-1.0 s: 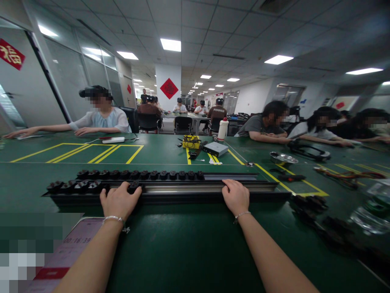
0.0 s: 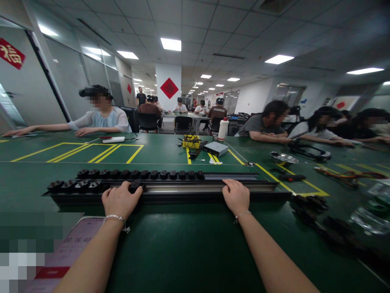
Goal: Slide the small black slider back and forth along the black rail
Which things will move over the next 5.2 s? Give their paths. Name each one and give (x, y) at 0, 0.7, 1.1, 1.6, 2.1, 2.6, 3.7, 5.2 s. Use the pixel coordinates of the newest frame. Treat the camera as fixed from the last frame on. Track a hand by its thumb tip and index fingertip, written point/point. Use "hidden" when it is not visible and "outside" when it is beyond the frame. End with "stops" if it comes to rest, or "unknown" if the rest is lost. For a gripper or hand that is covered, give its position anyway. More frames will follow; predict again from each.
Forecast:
left hand: (141, 186)/(132, 189) (141, 186)/(131, 188) (142, 186)/(132, 186) (141, 186)/(135, 182) (142, 186)/(136, 182) (142, 186)/(137, 182) stops

